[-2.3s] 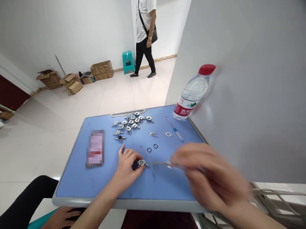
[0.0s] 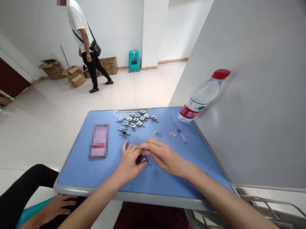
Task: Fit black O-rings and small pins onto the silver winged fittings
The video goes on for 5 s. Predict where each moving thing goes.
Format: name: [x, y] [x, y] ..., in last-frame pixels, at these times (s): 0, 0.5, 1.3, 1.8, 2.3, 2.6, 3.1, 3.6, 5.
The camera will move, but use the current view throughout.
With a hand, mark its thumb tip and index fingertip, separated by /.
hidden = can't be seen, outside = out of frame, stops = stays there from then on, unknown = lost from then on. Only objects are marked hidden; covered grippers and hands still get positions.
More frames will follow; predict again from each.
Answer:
silver winged fitting: [144, 158] [143, 159] [142, 159] [144, 159] [145, 159] [144, 159] [145, 159] [144, 159] [140, 132]
small thin screwdriver: [144, 153] hidden hidden [150, 154] [150, 154] [150, 154] [149, 154] [148, 153] [155, 145]
left hand: [145, 160]/[146, 157] [143, 158]/[146, 156] [144, 158]/[145, 157] [145, 160]/[145, 159] [145, 160]/[145, 159] [145, 160]/[145, 159] [145, 160]/[145, 159] [145, 160]/[144, 159] [124, 135]/[128, 133]
right hand: [147, 152]/[137, 153] [144, 153]/[141, 158] [146, 151]/[144, 155] [152, 147]/[151, 152] [153, 150]/[150, 153] [153, 149]/[151, 153] [149, 151]/[151, 154] [146, 151]/[151, 156] [158, 140]/[158, 143]

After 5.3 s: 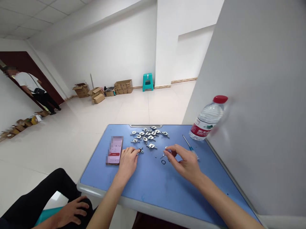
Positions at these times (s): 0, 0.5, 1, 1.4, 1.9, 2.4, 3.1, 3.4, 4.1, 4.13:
silver winged fitting: [141, 150] [143, 163] [149, 167] [151, 167] [153, 168] stops
small thin screwdriver: [164, 155] [166, 153] [166, 153] [167, 152] [169, 149] [182, 153] hidden hidden hidden hidden
small silver lever piece: [168, 146] [168, 146] [168, 146] [168, 146] [168, 146] [168, 146] [169, 147] [164, 152] [154, 168] [155, 168]
left hand: [136, 154]/[141, 151] [138, 166]/[141, 159] [146, 170]/[150, 162] [143, 170]/[151, 164] [144, 170]/[155, 163] [146, 172]/[153, 162] [150, 175]/[154, 165] stops
right hand: [167, 151]/[166, 154] [168, 150]/[168, 153] [168, 149]/[168, 152] [169, 148]/[169, 152] [172, 143]/[172, 146] [179, 138]/[175, 139] [172, 148]/[170, 147] [167, 153]/[167, 155] [159, 166]/[157, 169] [160, 166]/[156, 168]

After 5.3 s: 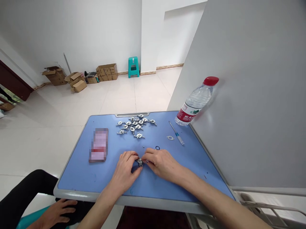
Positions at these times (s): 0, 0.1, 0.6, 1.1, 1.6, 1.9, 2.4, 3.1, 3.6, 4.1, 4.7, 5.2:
black O-ring: [157, 148] [157, 148] [157, 148] [157, 146] [159, 145] [148, 145] [140, 155] [140, 161] hidden hidden hidden hidden
left hand: [138, 165]/[140, 162] [138, 165]/[141, 162] [139, 164]/[141, 160] [138, 165]/[141, 161] [139, 164]/[141, 161] [139, 165]/[141, 161] [140, 165]/[142, 161] [140, 166]/[141, 159] [139, 165]/[142, 159] [139, 164]/[140, 162] [131, 147]/[133, 143] [132, 143]/[137, 144]
right hand: [148, 158]/[143, 161] [151, 152]/[146, 154] [162, 142]/[160, 144] [159, 147]/[159, 148] [165, 146]/[162, 148] [151, 144]/[149, 146] [144, 153]/[141, 156] [147, 162]/[143, 164] [148, 160]/[146, 163] [149, 157]/[148, 160] [154, 141]/[149, 143] [148, 145]/[144, 144]

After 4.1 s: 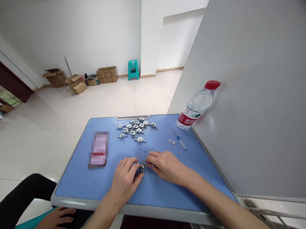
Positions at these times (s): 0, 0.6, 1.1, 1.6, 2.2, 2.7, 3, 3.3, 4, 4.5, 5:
left hand: [140, 170]/[141, 167] [132, 152]/[134, 148] [134, 148]/[139, 148] [134, 149]/[139, 146] [135, 153]/[141, 151] [136, 152]/[141, 151] [138, 153]/[140, 158] [135, 154]/[138, 155] stops
right hand: [150, 163]/[149, 165] [155, 146]/[151, 147] [150, 149]/[145, 149] [184, 133]/[176, 122] [146, 153]/[145, 150] [152, 152]/[146, 152] [153, 155]/[146, 156] [161, 152]/[154, 152] [159, 152]/[155, 153] [158, 152]/[155, 153] [161, 150]/[158, 151]

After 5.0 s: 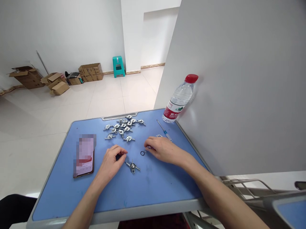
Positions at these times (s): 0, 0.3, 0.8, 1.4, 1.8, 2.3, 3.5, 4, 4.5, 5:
oval silver plate: [159, 136] [159, 136] [158, 138] [132, 154] [130, 156] [131, 161] [133, 158] [132, 165] stops
left hand: [125, 154]/[127, 156] [124, 154]/[127, 156] [125, 154]/[127, 156] [127, 152]/[127, 156] [128, 154]/[128, 161] [129, 157]/[126, 165] [132, 171]/[130, 163] [132, 169]/[129, 163] [135, 171]/[132, 165] [132, 168]/[131, 166]
right hand: [150, 147]/[147, 148] [161, 135]/[159, 134] [161, 138]/[159, 138] [138, 153]/[133, 153] [137, 155]/[130, 151] [136, 158]/[128, 159] [143, 156]/[138, 158] [141, 161]/[138, 165] [141, 163]/[141, 165] [141, 170]/[144, 170]

